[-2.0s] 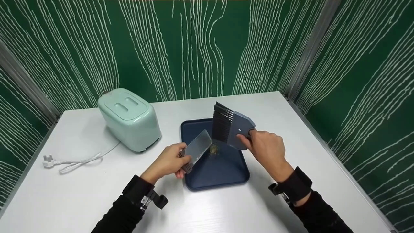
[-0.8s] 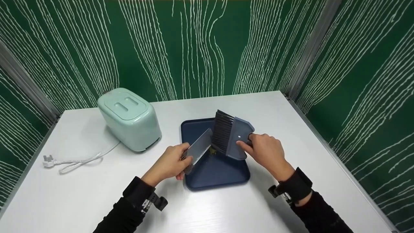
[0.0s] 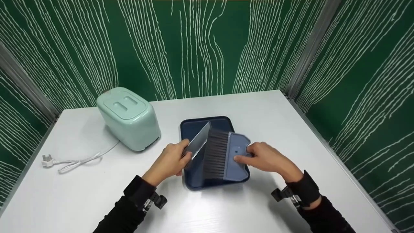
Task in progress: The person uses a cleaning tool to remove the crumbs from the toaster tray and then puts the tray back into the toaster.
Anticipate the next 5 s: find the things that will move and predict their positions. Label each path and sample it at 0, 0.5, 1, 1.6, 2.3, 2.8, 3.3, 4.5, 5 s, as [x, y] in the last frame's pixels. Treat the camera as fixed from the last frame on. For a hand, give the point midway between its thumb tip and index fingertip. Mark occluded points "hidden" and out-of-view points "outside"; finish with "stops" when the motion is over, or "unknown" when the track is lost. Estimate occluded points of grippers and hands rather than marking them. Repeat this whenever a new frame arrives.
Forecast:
blue hand brush with black bristles: [230, 156] [219, 175] [220, 170] [226, 161] [230, 154] [230, 154] [230, 154] [229, 154] [228, 157]
right hand: [252, 160] [243, 174] [243, 170] [248, 162] [252, 156] [252, 157] [251, 156] [251, 156] [249, 161]

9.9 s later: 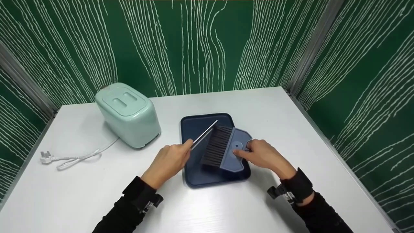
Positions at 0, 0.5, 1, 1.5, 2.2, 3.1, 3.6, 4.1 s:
blue hand brush with black bristles: [230, 149] [229, 153] [230, 147] [230, 149] [229, 152] [231, 147] [231, 151] [243, 137]
right hand: [252, 153] [250, 156] [252, 152] [251, 153] [251, 155] [252, 152] [252, 155] [263, 146]

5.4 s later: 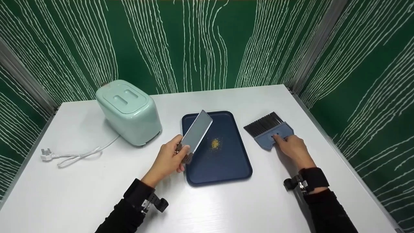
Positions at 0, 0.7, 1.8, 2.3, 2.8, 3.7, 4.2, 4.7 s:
metal toaster crumb tray: [196, 134] [194, 133] [195, 130] [201, 127] [208, 124] [203, 125] [210, 124] [207, 125]
left hand: [197, 147] [198, 143] [201, 139] [209, 135] [216, 135] [216, 138] [217, 147] [212, 160]
right hand: [286, 141] [289, 141] [277, 135] [239, 129] [216, 134] [213, 137] [220, 134] [219, 135]

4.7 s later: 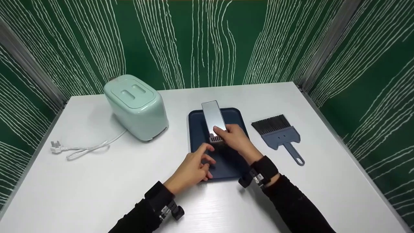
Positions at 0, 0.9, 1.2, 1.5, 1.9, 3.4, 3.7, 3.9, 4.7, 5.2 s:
metal toaster crumb tray: [214, 122] [186, 135] [179, 139] [172, 146] [170, 147] [168, 144] [168, 144] [167, 143] [165, 139] [165, 139]
left hand: [219, 157] [175, 123] [159, 111] [155, 105] stops
right hand: [226, 132] [198, 143] [194, 148] [188, 153] [185, 154] [181, 150] [180, 149] [179, 147] [179, 139] [179, 141]

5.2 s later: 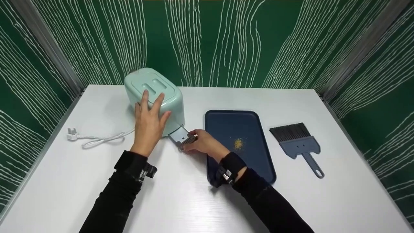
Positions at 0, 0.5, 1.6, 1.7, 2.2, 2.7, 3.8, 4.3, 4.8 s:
right hand: [194, 140] [194, 138] [190, 136] [190, 135] [188, 133] [188, 133] [187, 130] stops

